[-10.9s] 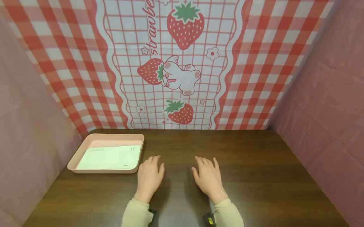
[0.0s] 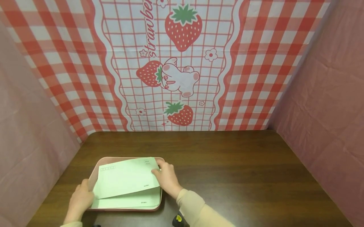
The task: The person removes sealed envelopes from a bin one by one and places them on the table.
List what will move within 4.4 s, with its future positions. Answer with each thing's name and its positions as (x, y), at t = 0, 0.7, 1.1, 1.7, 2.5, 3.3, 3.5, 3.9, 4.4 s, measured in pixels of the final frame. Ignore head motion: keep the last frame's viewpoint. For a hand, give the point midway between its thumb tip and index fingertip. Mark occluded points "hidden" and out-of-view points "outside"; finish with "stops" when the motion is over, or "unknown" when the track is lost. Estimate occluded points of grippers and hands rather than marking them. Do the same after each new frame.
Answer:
pale green envelope: (127, 177) (142, 160) (156, 148) (172, 139) (187, 138) (188, 138) (187, 139) stops
right hand: (156, 165) (172, 151) (183, 143) (197, 134) (210, 131) (214, 133) (212, 135) (211, 136) (203, 135)

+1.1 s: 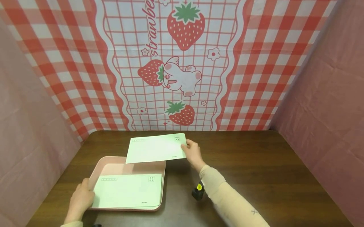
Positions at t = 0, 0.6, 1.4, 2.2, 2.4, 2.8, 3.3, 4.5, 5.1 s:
pale green envelope: (157, 148) (174, 139) (188, 138) (190, 138) (189, 139) stops
right hand: (185, 143) (199, 134) (212, 132) (215, 133) (214, 135) (212, 136) (204, 135) (154, 183) (155, 186)

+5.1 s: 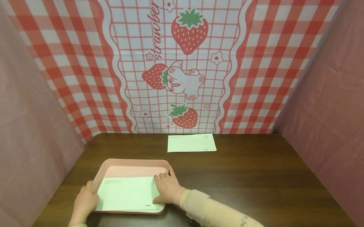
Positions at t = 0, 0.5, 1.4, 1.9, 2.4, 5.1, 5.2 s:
pale green envelope: (131, 193) (130, 194) (129, 194) (128, 194) (128, 193) (194, 154) (195, 154)
right hand: (158, 188) (158, 184) (161, 183) (160, 191) (159, 192) (223, 151) (224, 151)

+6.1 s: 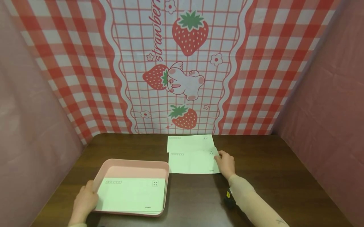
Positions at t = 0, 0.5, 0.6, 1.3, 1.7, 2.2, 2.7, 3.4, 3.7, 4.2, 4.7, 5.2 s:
right hand: (219, 154) (219, 156) (219, 156) (212, 157) (178, 164) (158, 185) (155, 190) (156, 189) (156, 186) (157, 184) (159, 182) (158, 178)

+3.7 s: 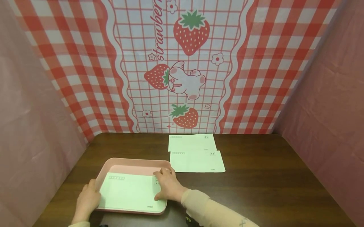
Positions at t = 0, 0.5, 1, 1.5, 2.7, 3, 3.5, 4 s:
pale green envelope: (133, 192) (133, 190) (133, 189) (133, 188) (140, 173) (146, 174) (163, 179) (177, 179)
right hand: (158, 185) (159, 183) (161, 181) (160, 177) (170, 167) (176, 165) (191, 165) (203, 167)

